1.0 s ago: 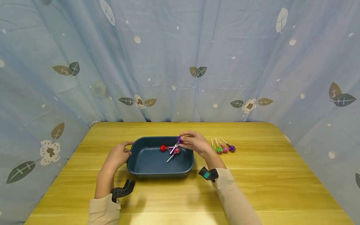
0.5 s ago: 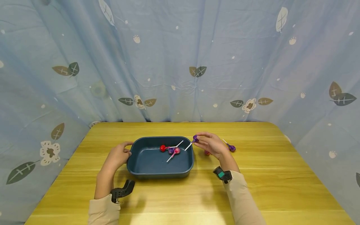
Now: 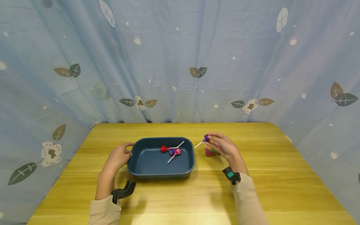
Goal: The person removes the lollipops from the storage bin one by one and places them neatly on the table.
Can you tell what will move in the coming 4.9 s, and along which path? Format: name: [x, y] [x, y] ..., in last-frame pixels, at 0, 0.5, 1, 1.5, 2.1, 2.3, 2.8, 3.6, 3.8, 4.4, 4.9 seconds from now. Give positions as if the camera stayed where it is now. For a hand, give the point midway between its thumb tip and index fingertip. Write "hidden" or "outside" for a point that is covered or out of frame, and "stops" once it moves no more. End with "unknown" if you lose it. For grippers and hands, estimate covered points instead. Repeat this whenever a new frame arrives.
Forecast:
purple lollipop: [205, 139] [220, 136] [228, 137] [235, 138] [238, 141] [239, 142] [241, 143] [236, 147] stops
right hand: [207, 136] [222, 134] [229, 133] [237, 137] [240, 141] [241, 141] [242, 143] [240, 146] stops

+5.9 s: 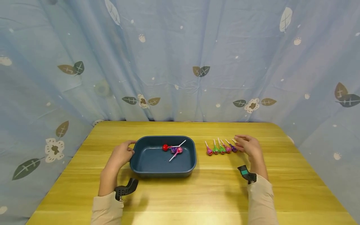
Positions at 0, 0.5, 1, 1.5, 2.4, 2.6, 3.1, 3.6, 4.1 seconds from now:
red lollipop: [167, 148] [167, 148] [167, 148] [167, 148] [163, 150] [160, 156] stops
right hand: [234, 136] [211, 135] [186, 138] [169, 142] [161, 149] [159, 152] [156, 156] stops

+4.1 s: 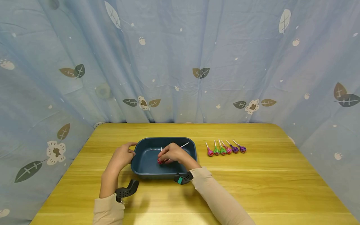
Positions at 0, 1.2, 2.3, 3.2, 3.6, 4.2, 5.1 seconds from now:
red lollipop: [160, 159] [170, 156] [186, 152] [206, 140] [213, 138] [225, 139] [242, 142]
right hand: [157, 159] [168, 156] [184, 151] [206, 138] [213, 136] [225, 137] [241, 139]

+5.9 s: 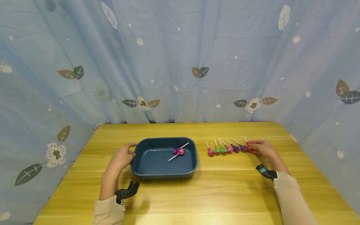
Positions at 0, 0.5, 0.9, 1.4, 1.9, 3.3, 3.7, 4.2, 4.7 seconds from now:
right hand: [247, 144] [245, 145] [246, 145] [247, 142] [235, 141] [183, 142] [177, 142] [173, 144] [171, 148]

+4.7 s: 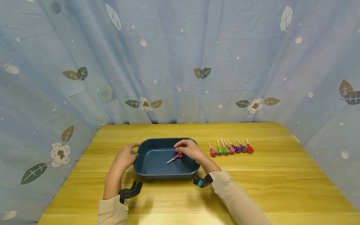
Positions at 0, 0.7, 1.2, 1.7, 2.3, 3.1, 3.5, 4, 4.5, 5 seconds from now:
pink lollipop: [178, 156] [175, 158] [172, 160] [172, 162] [174, 161] [188, 154] [198, 151] [211, 152] [218, 149] [226, 145]
right hand: [174, 148] [172, 152] [170, 159] [169, 161] [172, 159] [186, 153] [196, 150] [210, 151] [217, 147] [226, 145]

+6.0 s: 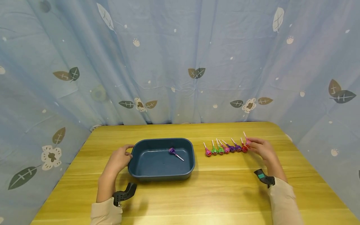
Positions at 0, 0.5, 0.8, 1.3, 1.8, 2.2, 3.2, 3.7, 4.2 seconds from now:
pink lollipop: [247, 142] [250, 145] [250, 147] stops
right hand: [246, 140] [249, 144] [249, 145] [249, 147] [249, 147] [251, 146] [218, 143] [195, 141] [175, 142]

